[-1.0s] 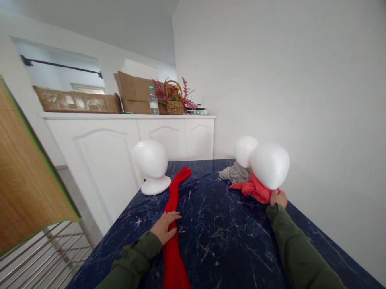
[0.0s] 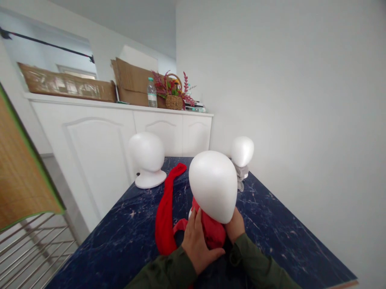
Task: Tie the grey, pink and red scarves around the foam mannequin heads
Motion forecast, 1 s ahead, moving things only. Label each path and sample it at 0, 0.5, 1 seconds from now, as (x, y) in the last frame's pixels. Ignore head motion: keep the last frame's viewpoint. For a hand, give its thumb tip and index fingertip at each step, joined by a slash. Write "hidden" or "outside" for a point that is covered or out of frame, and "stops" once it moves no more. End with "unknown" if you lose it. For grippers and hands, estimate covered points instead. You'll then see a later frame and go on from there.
pink scarf: (209, 230) (200, 222) (193, 211)
left hand: (218, 249)/(199, 210) (193, 228)/(192, 209) (178, 203)/(182, 199)
right hand: (221, 213)/(222, 207) (228, 210)/(232, 216) unknown

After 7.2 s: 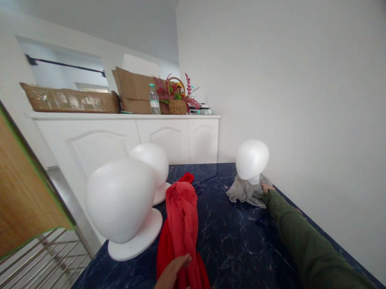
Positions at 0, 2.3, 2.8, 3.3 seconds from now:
white foam mannequin head: (252, 162) (269, 213) stops
grey scarf: (247, 192) outside outside outside
right hand: (261, 181)/(259, 185) (382, 269)/(360, 249) unknown

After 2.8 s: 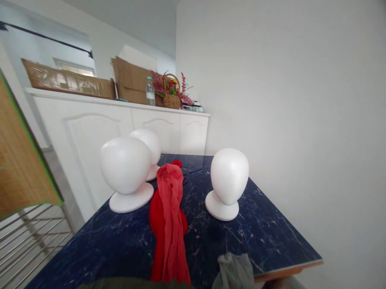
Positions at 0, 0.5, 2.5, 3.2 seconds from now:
white foam mannequin head: (229, 179) (229, 179) hidden (64, 220)
grey scarf: (230, 230) (200, 232) (188, 228) (188, 228)

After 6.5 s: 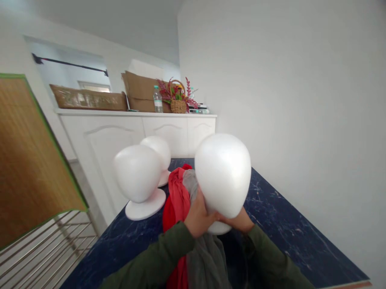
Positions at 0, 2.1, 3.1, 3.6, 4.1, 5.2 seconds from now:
grey scarf: (204, 249) (238, 214) (210, 200) (223, 220) (216, 210) (218, 209)
right hand: (216, 222)/(217, 196) (284, 238)/(267, 214) (252, 206)/(254, 197) unknown

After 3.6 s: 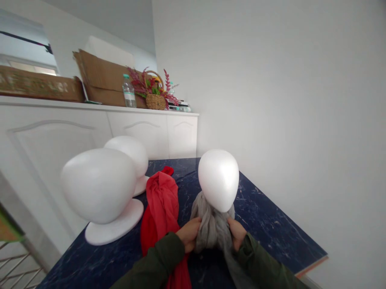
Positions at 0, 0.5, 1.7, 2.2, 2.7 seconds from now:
white foam mannequin head: (218, 182) (218, 182) (218, 182) (229, 168) (237, 157)
pink scarf: (164, 210) (164, 210) (164, 210) (164, 210) (168, 225)
grey scarf: (213, 228) (204, 218) (205, 215) (216, 194) (223, 179)
left hand: (214, 225)/(219, 220) (213, 241)/(222, 242) (191, 207)/(189, 196) (194, 211)/(191, 202) (173, 204)/(167, 195)

